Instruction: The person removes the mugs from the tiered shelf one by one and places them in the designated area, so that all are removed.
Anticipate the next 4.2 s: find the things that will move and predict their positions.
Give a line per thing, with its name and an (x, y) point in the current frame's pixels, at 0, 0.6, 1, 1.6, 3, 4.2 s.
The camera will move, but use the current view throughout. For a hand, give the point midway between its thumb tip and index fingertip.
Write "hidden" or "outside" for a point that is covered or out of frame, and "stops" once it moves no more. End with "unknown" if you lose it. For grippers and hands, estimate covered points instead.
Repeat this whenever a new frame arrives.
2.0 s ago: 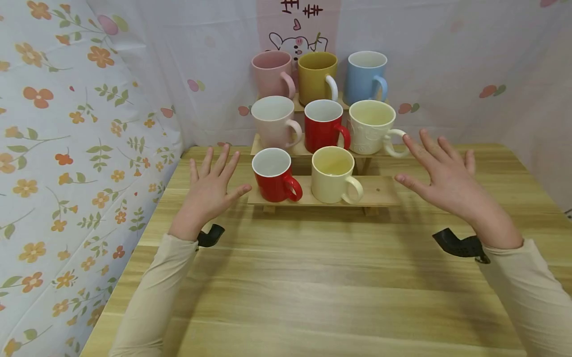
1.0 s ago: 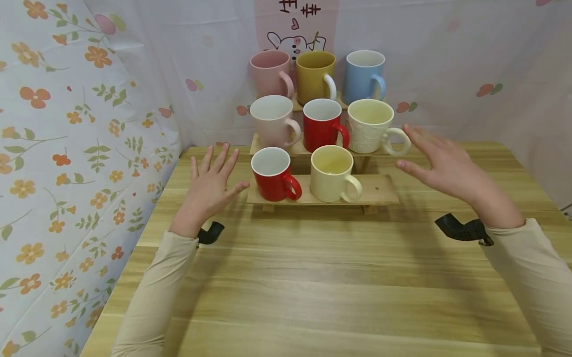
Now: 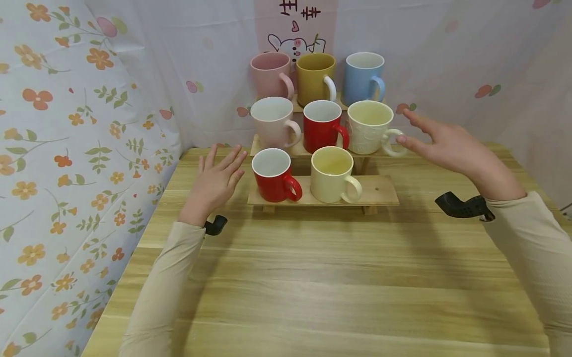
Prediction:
right hand: (407, 120) (412, 114) (410, 106) (410, 99) (403, 99) (393, 87)

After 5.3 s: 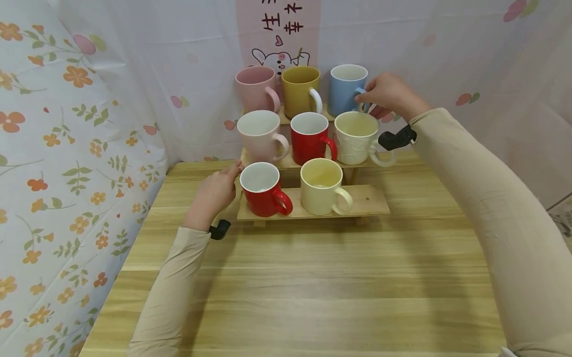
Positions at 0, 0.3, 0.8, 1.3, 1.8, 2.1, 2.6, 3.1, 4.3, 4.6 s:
light blue mug: (347, 89) (347, 89) (348, 89) (358, 88) (375, 88) (385, 89) (398, 90) (398, 103) (386, 135) (383, 141)
right hand: (365, 100) (365, 101) (368, 100) (378, 98) (395, 97) (406, 97) (418, 100) (418, 111) (399, 146) (396, 152)

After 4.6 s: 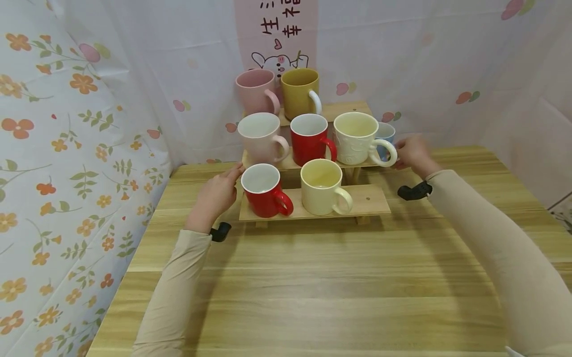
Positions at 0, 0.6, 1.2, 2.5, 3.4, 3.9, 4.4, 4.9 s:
light blue mug: (382, 141) (374, 148) (373, 147) (374, 148) (373, 154) stops
right hand: (396, 152) (387, 161) (386, 160) (388, 159) (397, 151) (399, 143) (402, 134) (400, 121)

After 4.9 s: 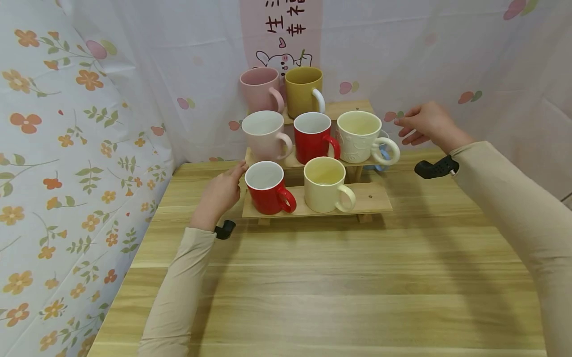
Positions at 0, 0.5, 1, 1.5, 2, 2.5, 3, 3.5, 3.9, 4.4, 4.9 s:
right hand: (402, 120) (396, 111) (391, 101) (378, 95) (368, 93) (353, 91) (344, 94) (334, 93) (322, 95) (319, 103) (323, 101)

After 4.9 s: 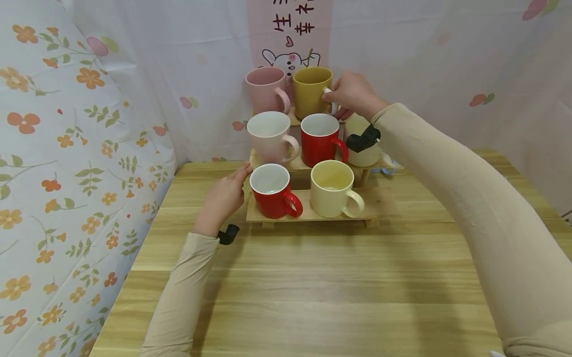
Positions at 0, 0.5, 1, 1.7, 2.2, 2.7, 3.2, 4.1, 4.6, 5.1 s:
mustard yellow mug with white handle: (312, 91) (316, 89) (331, 81) (349, 79) (367, 81) (390, 82) (405, 81) (424, 100) (427, 117) (426, 132)
right hand: (331, 102) (336, 98) (355, 88) (373, 86) (391, 89) (415, 90) (430, 89) (446, 110) (449, 127) (444, 142)

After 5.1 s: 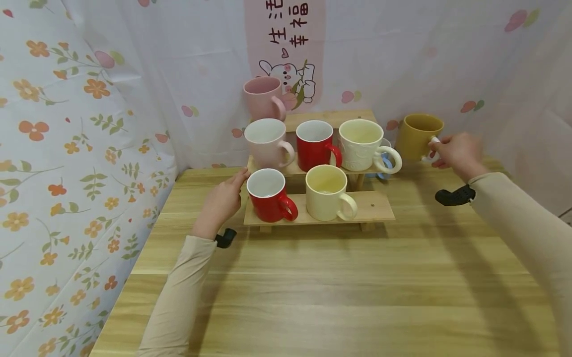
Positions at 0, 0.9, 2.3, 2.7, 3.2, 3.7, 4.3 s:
mustard yellow mug with white handle: (418, 138) (409, 150) (406, 154) stops
right hand: (436, 148) (423, 160) (415, 168) (415, 167) (427, 158) (426, 150) (419, 132)

